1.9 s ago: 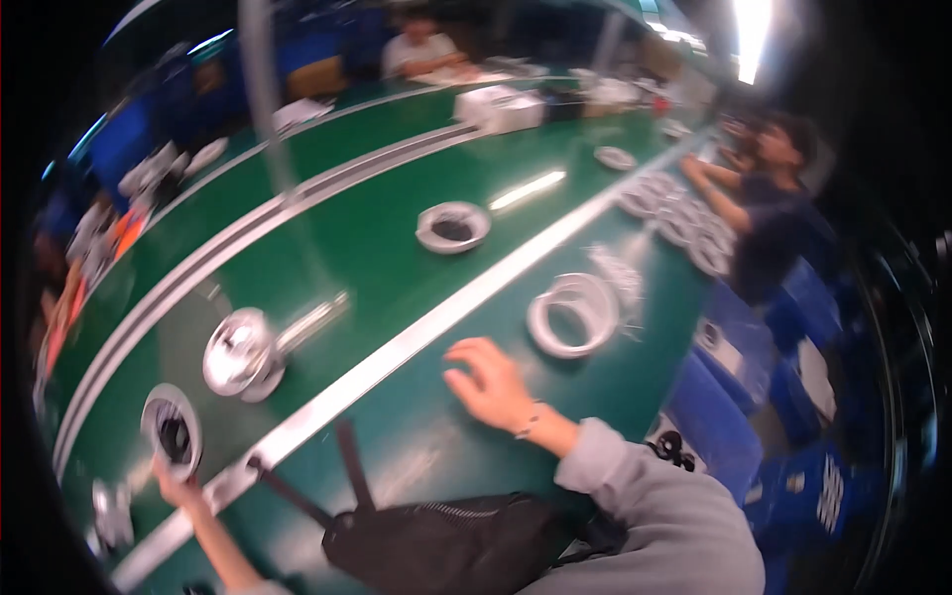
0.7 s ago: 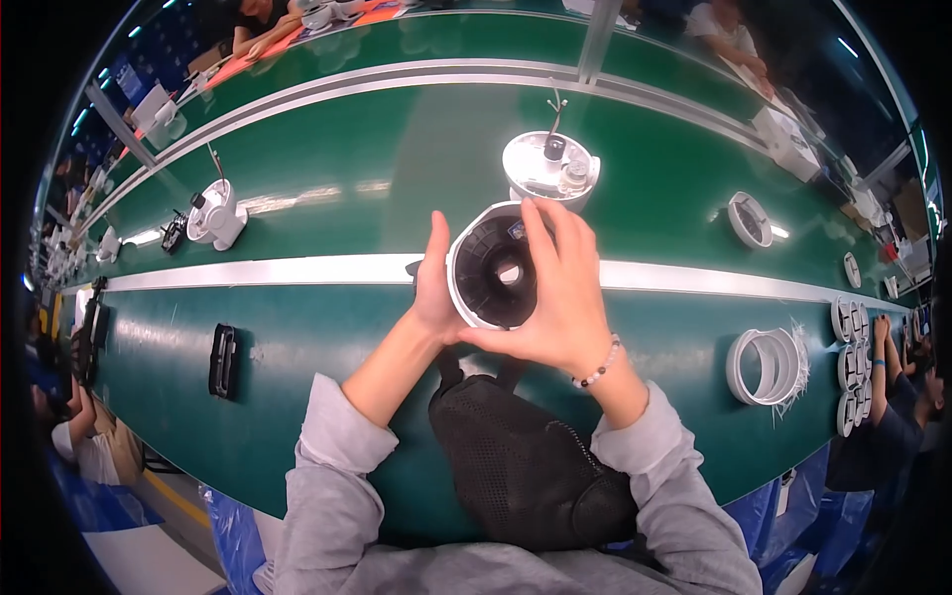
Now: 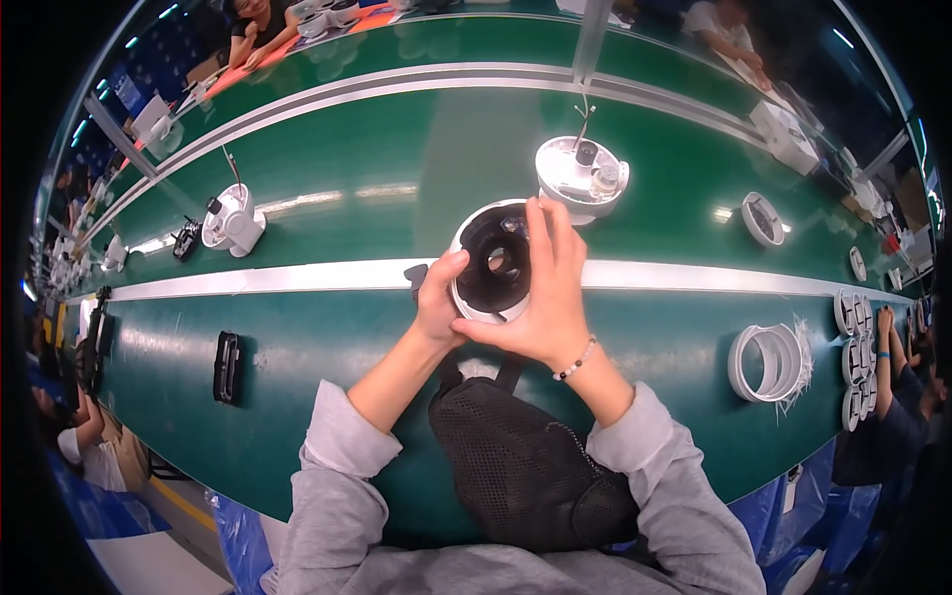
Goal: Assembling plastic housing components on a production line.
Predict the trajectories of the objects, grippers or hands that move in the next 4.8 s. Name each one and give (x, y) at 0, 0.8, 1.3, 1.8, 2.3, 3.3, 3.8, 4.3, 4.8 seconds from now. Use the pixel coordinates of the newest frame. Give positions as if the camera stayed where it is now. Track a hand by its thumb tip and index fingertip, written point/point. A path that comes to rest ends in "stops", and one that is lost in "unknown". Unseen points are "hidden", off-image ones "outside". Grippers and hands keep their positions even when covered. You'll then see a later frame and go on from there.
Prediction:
white round housing with black insert: (497, 262) (412, 189) (618, 196) stops
white plastic ring: (768, 363) (743, 359) (634, 292) (480, 302) (483, 297) (474, 314) (464, 320) (458, 321) (456, 322)
left hand: (464, 248)/(511, 229) (379, 176)/(395, 170) (288, 232)/(281, 208) (415, 287)/(418, 267) (410, 281)/(423, 268) (421, 303)/(430, 278) (417, 304)/(425, 280) stops
right hand: (473, 317)/(543, 202) (785, 368)/(795, 371) (654, 253)/(656, 254) (496, 268)/(500, 274) (493, 264)/(499, 273) (490, 280)/(495, 283) (478, 284)/(482, 284) (474, 286)/(478, 287) (470, 286)/(474, 288)

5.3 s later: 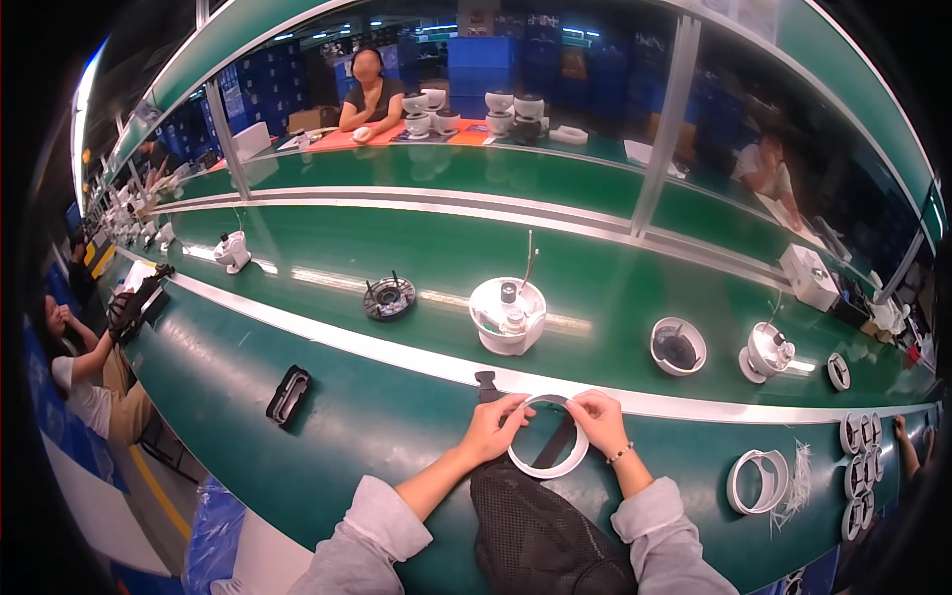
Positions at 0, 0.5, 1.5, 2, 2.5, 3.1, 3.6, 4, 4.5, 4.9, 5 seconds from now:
white plastic ring: (546, 436) (499, 403) (499, 403) (499, 403) (420, 393) (450, 327) (388, 317) (376, 318) (360, 319) (345, 316) (348, 313)
black round insert with circuit board: (388, 299) (388, 299) (388, 299) (388, 299) (388, 299) (424, 304) (409, 333) (387, 333) (376, 330) (365, 332) (353, 331)
left hand: (523, 411)/(530, 397) (180, 377)/(224, 283) unknown
right hand: (569, 405)/(571, 408) (779, 443)/(790, 409) outside/(846, 569) outside/(833, 585) (449, 456)/(477, 372) (456, 355)/(522, 329) (397, 367)/(470, 306) (382, 365)/(451, 308) (365, 361)/(430, 312) (351, 357)/(415, 306) (353, 344)/(415, 308)

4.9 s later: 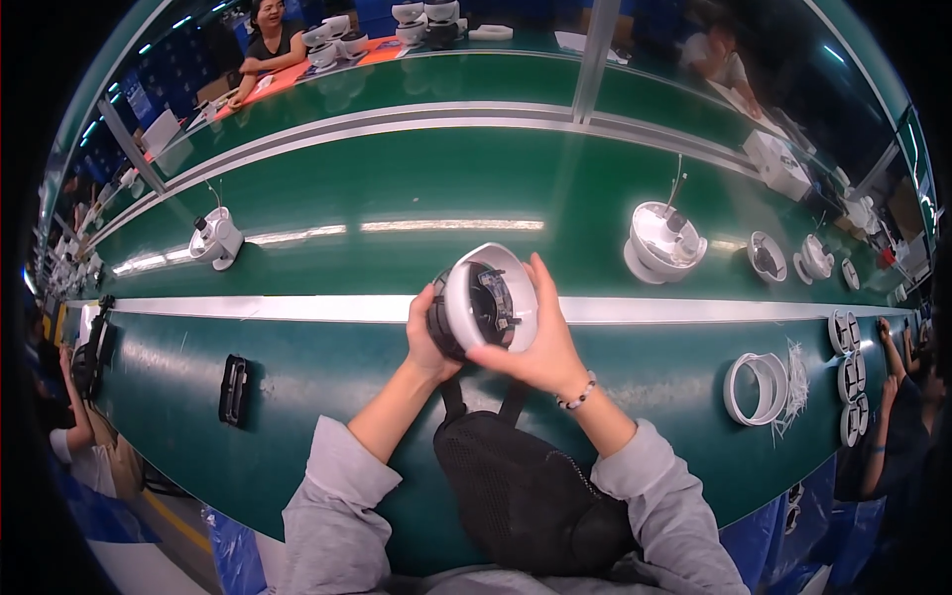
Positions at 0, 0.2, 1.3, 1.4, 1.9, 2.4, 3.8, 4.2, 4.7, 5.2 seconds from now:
white plastic ring: (492, 303) (486, 295) (392, 310) (382, 310) (360, 309) (331, 306) (257, 266) stops
black round insert with circuit board: (472, 308) (450, 312) (401, 311) (392, 310) (367, 311) (336, 304) (256, 266) stops
black mesh cap with straps: (528, 492) (528, 492) (528, 492) (528, 492) (528, 492) (528, 492) (361, 478) (339, 477) (314, 474) (288, 468)
left hand: (423, 280)/(481, 274) (406, 287)/(459, 270) (376, 322)/(422, 259) (367, 322)/(417, 269) (325, 277)/(396, 267) (290, 288)/(353, 265) (305, 320)/(282, 292) (291, 334)/(249, 293) (318, 349)/(299, 300) (278, 312)/(281, 304)
right hand: (477, 352)/(539, 257) (477, 334)/(531, 257) (384, 372)/(460, 262) (375, 367)/(445, 259) (353, 363)/(417, 260) (418, 268)/(397, 260) (342, 347)/(347, 325) (325, 351)/(326, 341) (313, 318)/(321, 315) (343, 302)/(370, 321)

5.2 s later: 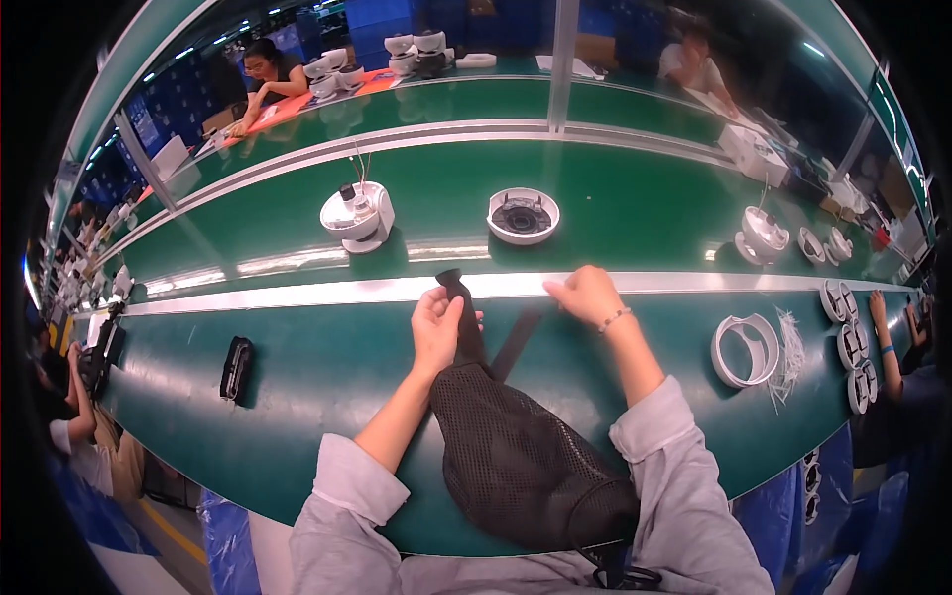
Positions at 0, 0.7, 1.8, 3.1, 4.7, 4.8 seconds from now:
black mesh cap with straps: (528, 458) (489, 463) (495, 451) (436, 455) stops
left hand: (459, 297)/(455, 291) (417, 293)/(417, 287) (418, 297)/(414, 285) (139, 268)/(133, 259) (138, 316)/(135, 309) (139, 315)/(136, 308)
right hand: (543, 284)/(566, 302) (609, 470)/(617, 444) (424, 428)/(420, 407) (242, 429)/(192, 394) (177, 445)/(130, 423) (177, 446)/(130, 421)

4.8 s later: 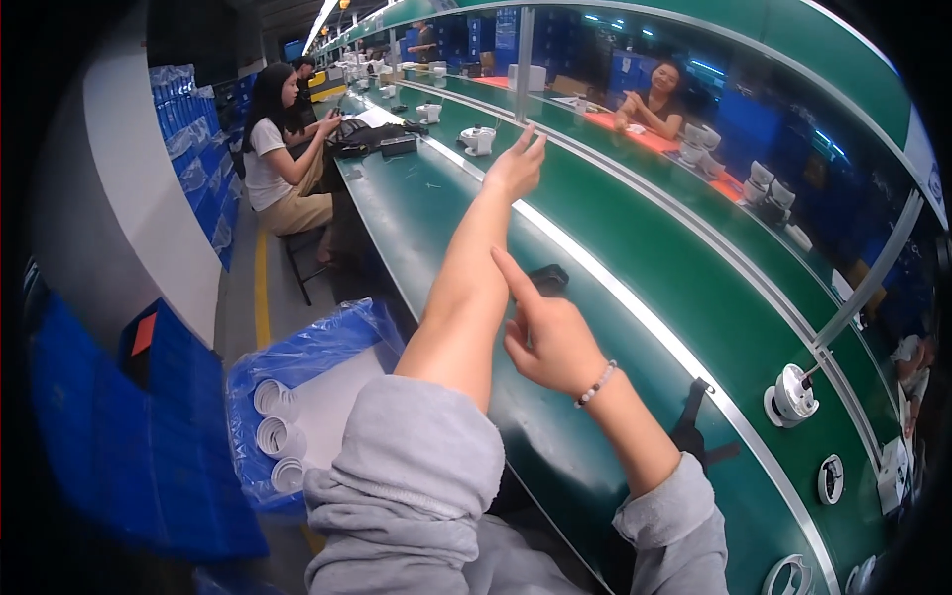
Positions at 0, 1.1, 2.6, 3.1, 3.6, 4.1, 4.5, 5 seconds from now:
black mesh cap with straps: (629, 513) (629, 513) (638, 495) (639, 489) (640, 486) (645, 478) (638, 464) (588, 436)
left hand: (529, 173)/(528, 165) (696, 326)/(697, 320) (689, 450)/(705, 439) (686, 445)/(703, 429) (688, 450)/(704, 433) (688, 431)/(702, 416) (685, 396)/(691, 385) (430, 443)/(447, 440)
right hand: (524, 334)/(504, 254) (665, 398)/(672, 395) (666, 425)/(675, 403) (669, 423)/(678, 406) (662, 426)/(679, 400) (667, 416)/(674, 404) (663, 422)/(672, 408) (635, 409)/(649, 395)

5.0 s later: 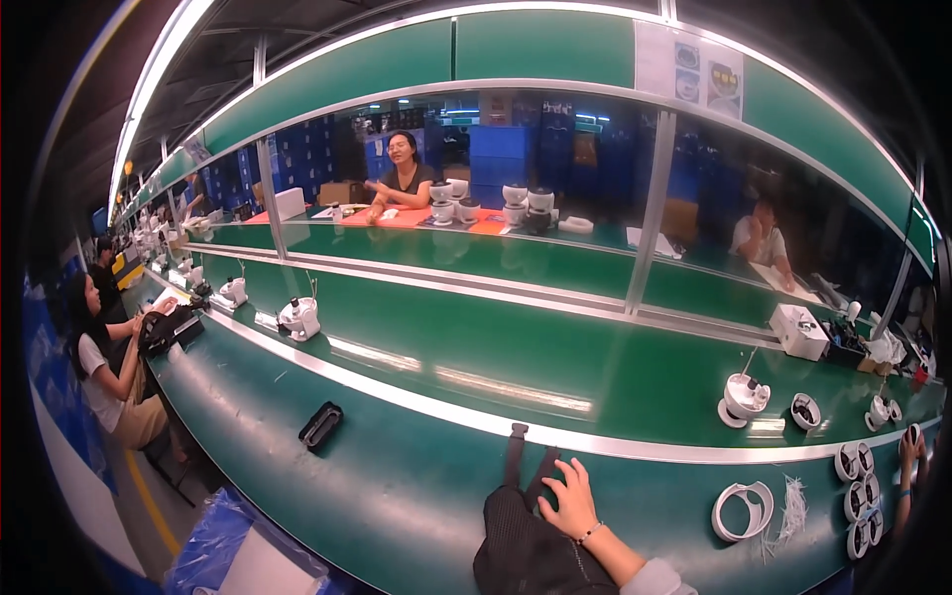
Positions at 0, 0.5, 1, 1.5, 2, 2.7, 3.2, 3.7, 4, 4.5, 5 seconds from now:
left hand: outside outside outside outside outside outside outside (544, 504)/(563, 481) stops
right hand: (545, 501)/(548, 481) (520, 501)/(525, 482) (525, 500)/(530, 478) (534, 502)/(538, 481) (544, 500)/(547, 480) (544, 492)/(543, 470) (537, 497)/(533, 482) (535, 510)/(532, 497) stops

